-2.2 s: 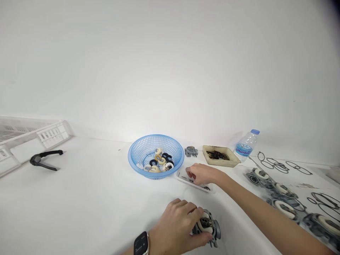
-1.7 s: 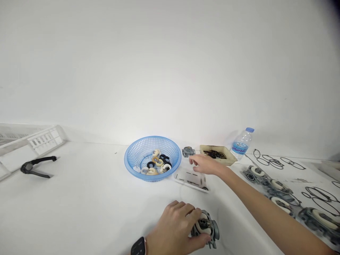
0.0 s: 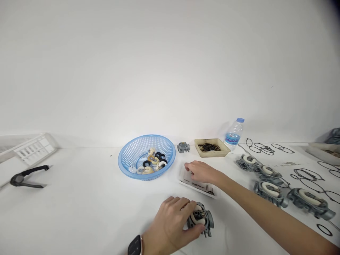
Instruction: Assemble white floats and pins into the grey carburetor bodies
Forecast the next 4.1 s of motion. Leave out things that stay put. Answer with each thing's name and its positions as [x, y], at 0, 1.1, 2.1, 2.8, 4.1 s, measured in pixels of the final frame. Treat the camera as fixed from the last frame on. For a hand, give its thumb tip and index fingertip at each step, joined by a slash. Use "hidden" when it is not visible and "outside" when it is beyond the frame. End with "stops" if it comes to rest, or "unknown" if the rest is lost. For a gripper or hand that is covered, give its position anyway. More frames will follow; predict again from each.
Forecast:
small metal float pin: hidden hidden [201, 204] [204, 211] [206, 212]
left hand: [201, 225]/[199, 209] [200, 224]/[199, 208] [200, 222]/[200, 209] [204, 219]/[199, 209] [202, 233]/[202, 207]
right hand: [188, 176]/[189, 171] [195, 181]/[193, 179] [202, 204]/[200, 202] [210, 220]/[203, 210] [214, 226]/[202, 211]

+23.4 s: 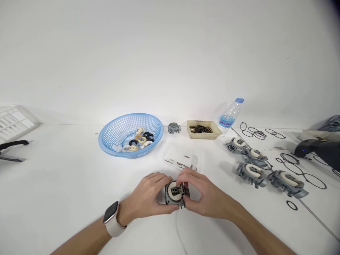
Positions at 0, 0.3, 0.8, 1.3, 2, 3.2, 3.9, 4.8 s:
right hand: [187, 198]/[180, 191] [187, 196]/[181, 190] [188, 199]/[179, 190] [188, 197]/[177, 183] [188, 205]/[176, 187] [189, 199]/[177, 187] [189, 200]/[175, 182] [189, 199]/[176, 186]

